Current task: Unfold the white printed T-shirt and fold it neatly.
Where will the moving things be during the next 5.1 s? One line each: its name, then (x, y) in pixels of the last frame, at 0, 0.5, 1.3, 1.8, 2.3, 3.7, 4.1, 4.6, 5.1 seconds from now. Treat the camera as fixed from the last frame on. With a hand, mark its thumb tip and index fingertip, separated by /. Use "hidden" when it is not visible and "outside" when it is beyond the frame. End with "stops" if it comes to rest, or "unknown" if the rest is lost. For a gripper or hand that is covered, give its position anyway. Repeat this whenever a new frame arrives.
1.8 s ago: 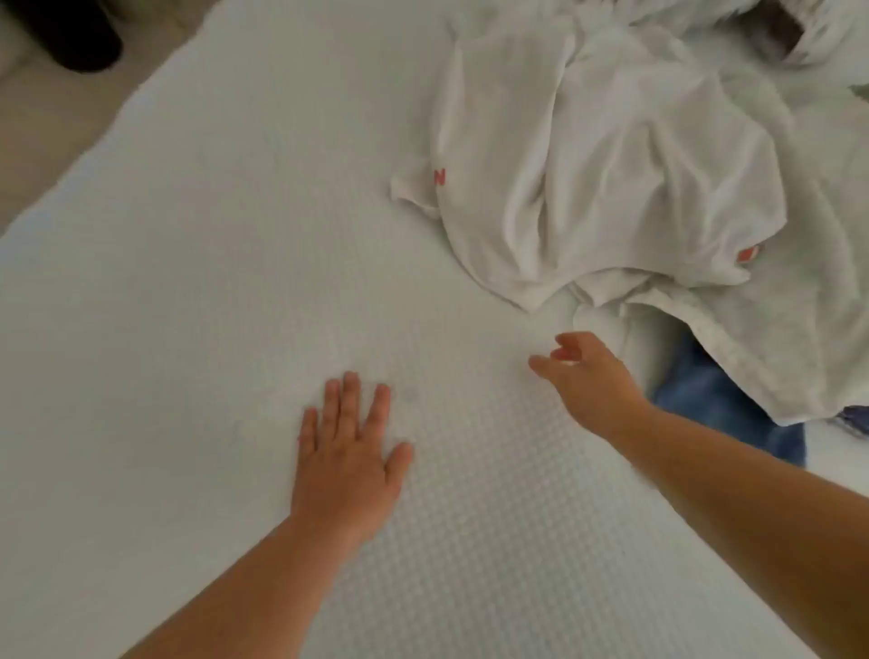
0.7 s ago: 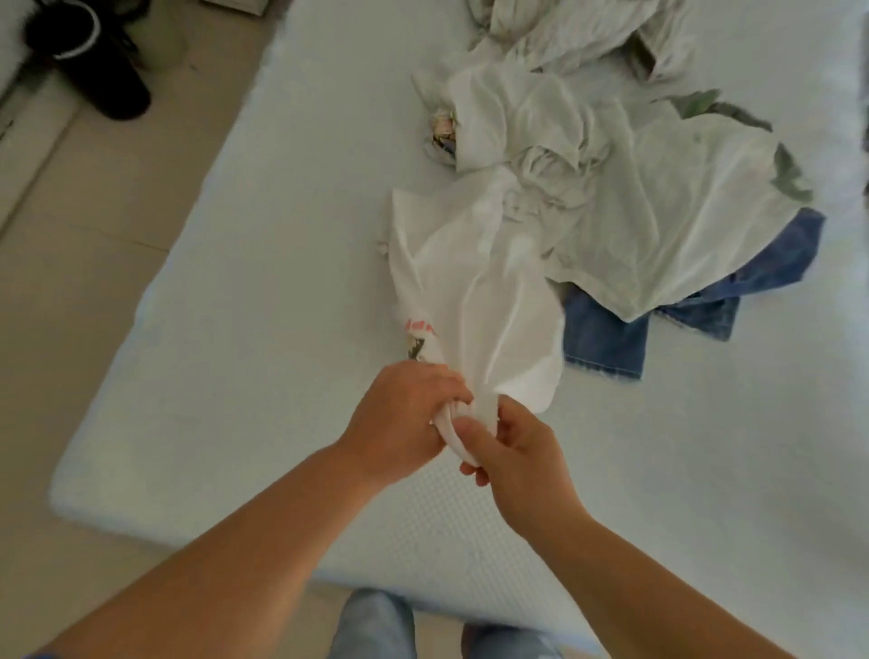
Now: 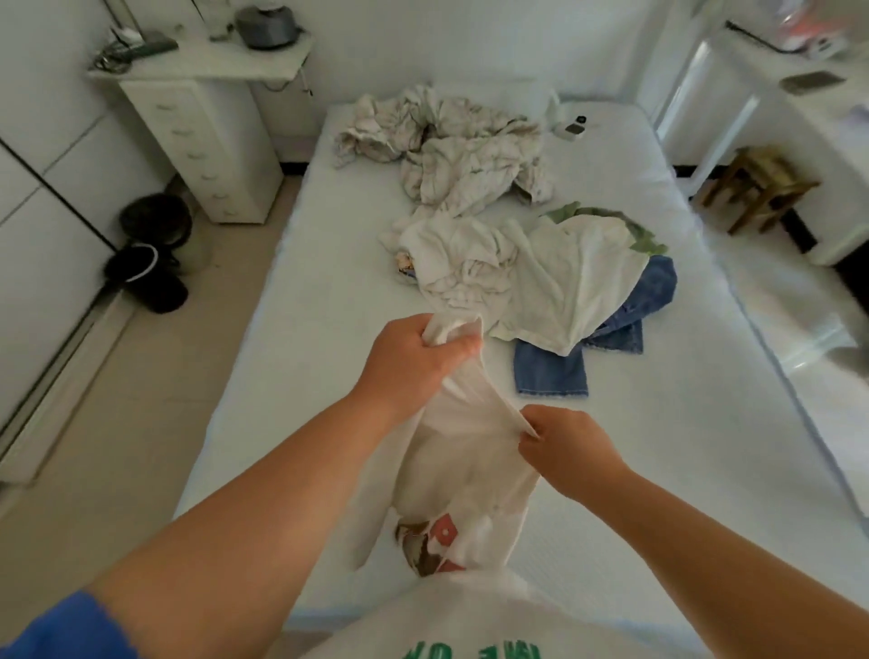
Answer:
white printed T-shirt: (455, 455) (607, 444) outside (733, 480) (732, 445) (717, 461) (753, 406) outside outside
left hand: (481, 328)/(441, 359) (520, 364)/(504, 373) (831, 452)/(785, 385) (717, 307)/(753, 299) (583, 270)/(549, 300) (608, 306)/(592, 319) (679, 247)/(641, 264) (822, 286)/(803, 297) outside
right hand: (530, 433)/(522, 449) (697, 369)/(695, 376) outside (768, 419)/(760, 404) outside/(839, 339) outside outside outside outside

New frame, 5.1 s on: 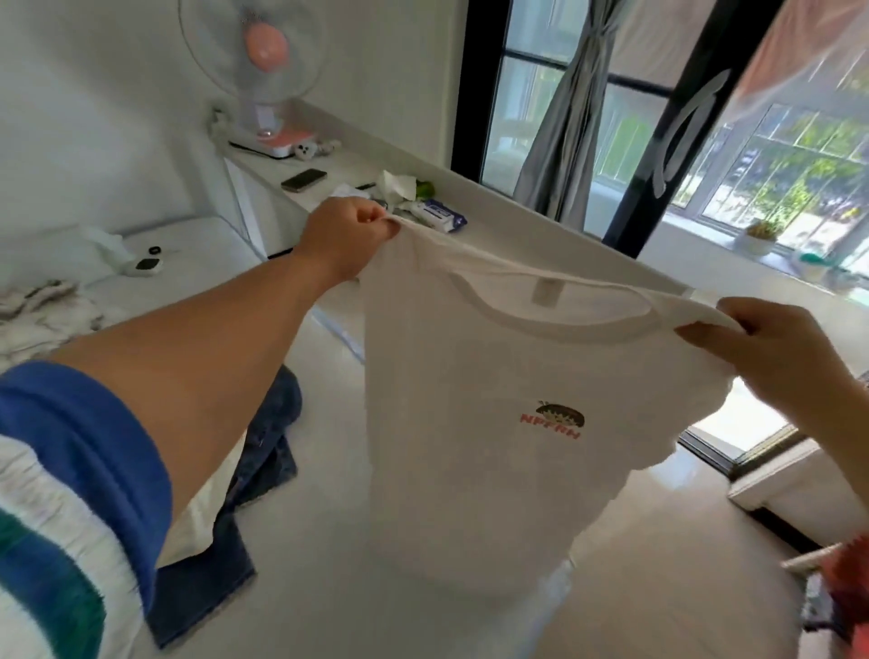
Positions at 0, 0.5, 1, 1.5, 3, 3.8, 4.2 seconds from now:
white printed T-shirt: (502, 414) (317, 545) outside outside outside outside outside
left hand: (396, 221)/(387, 245) (177, 475)/(184, 477) outside outside outside outside outside
right hand: (674, 321)/(707, 351) outside outside outside outside outside outside

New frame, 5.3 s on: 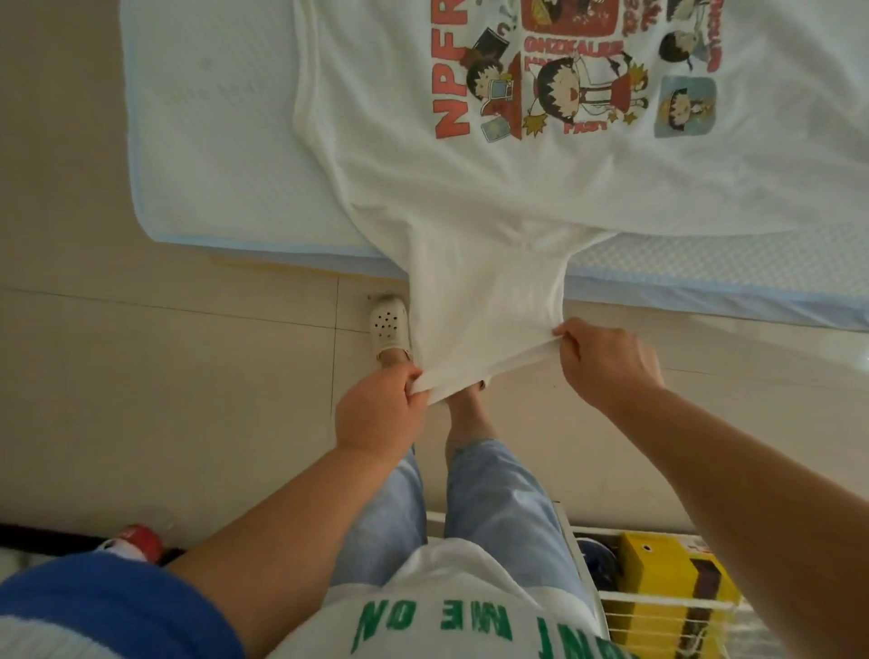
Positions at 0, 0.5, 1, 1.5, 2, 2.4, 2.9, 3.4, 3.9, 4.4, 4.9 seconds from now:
white printed T-shirt: (631, 54) (614, 62) outside outside outside outside outside outside outside (524, 7) (524, 7)
left hand: (422, 376)/(420, 374) (383, 236)/(381, 257) (307, 166)/(315, 167) (321, 134)/(306, 149) (240, 73)/(233, 83) outside outside outside outside outside outside
right hand: (568, 326)/(554, 321) (530, 303)/(525, 292) (473, 183)/(474, 185) outside outside outside outside outside outside outside outside

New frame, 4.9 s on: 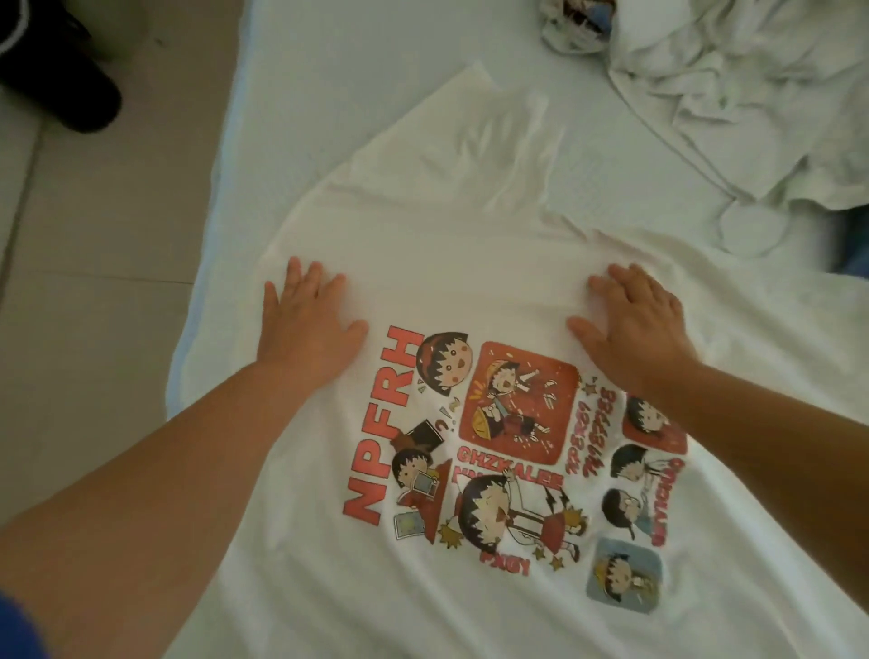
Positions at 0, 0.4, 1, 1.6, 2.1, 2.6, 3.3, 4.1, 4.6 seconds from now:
white printed T-shirt: (577, 442) (549, 438) (576, 432) (601, 439) (610, 444) (607, 439) (576, 424) (558, 417) (573, 423)
left hand: (366, 314)/(344, 268) (571, 263)/(571, 216) (570, 208)/(552, 209) (569, 190)/(551, 183) (569, 198)/(549, 193) (593, 184)/(560, 191) (561, 211)/(537, 185) (677, 456)/(665, 395) outside/(640, 656)
right hand: (572, 315)/(594, 271) (831, 332)/(862, 310) outside outside outside outside outside outside outside

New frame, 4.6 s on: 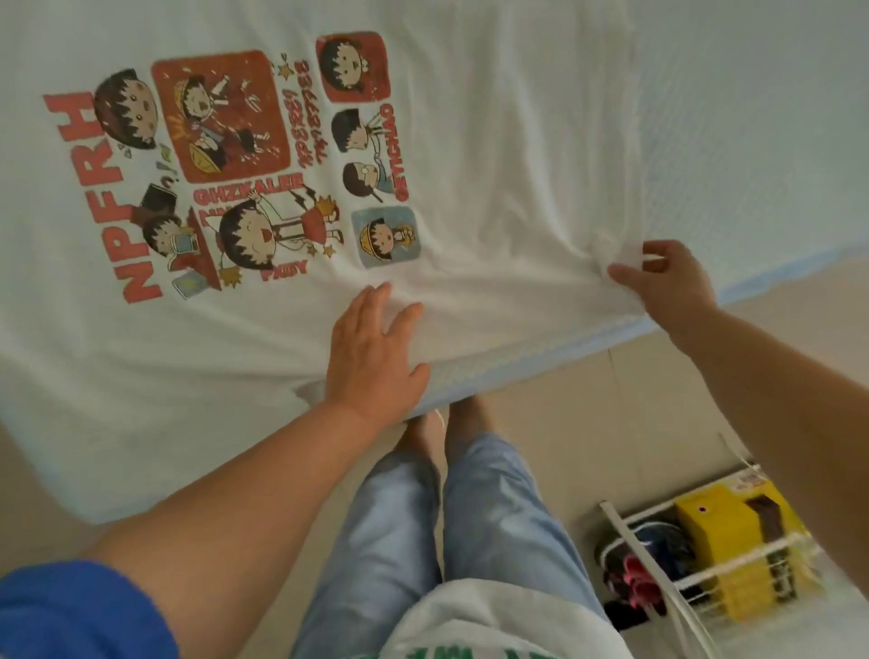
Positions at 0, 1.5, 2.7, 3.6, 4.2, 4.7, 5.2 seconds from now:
white printed T-shirt: (306, 136) (327, 210) (342, 242) (326, 155) (335, 151) (331, 149) (322, 121)
left hand: (423, 359)/(411, 298) (272, 422)/(283, 398) (259, 428)/(266, 411) (396, 176)/(389, 143) outside outside outside
right hand: (606, 264)/(633, 249) (604, 310)/(617, 324) (648, 309)/(633, 304) (618, 101)/(629, 92) outside outside outside

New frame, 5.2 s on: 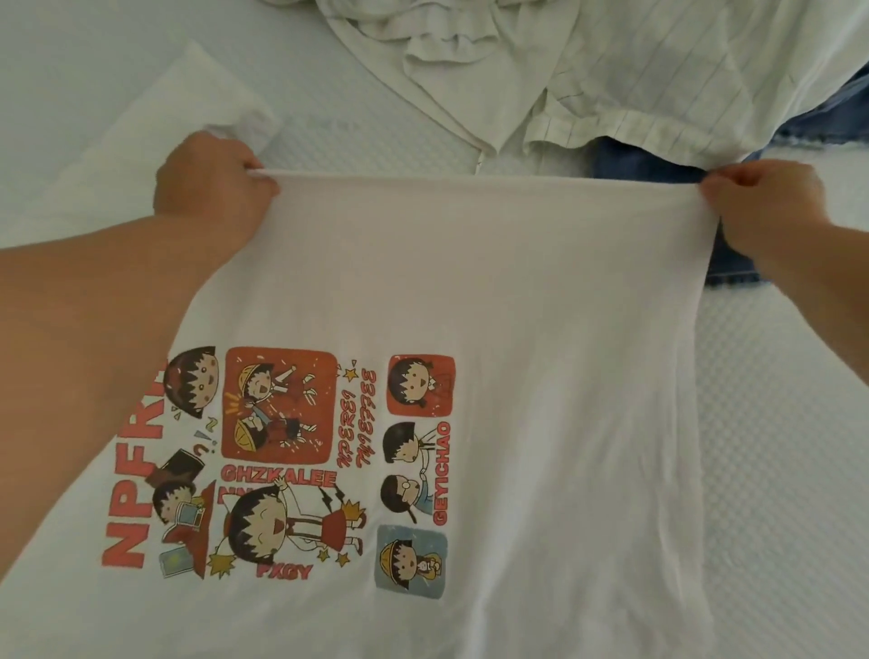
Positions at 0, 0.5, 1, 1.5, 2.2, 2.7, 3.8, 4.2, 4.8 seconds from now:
white printed T-shirt: (360, 421) (360, 420) (385, 437) (403, 446) (381, 499) (375, 548) (339, 589) (351, 511) (362, 445)
left hand: (274, 175)/(257, 167) (490, 390)/(484, 320) (521, 430)/(506, 345) (532, 451)/(512, 355) outside/(489, 584) outside outside (207, 573)/(211, 559) (262, 489)/(247, 466)
right hand: (711, 176)/(695, 181) (698, 323)/(692, 343) (686, 430)/(652, 439) (691, 504)/(689, 501) outside/(680, 654) outside outside (722, 630)/(734, 631) (673, 524)/(706, 487)

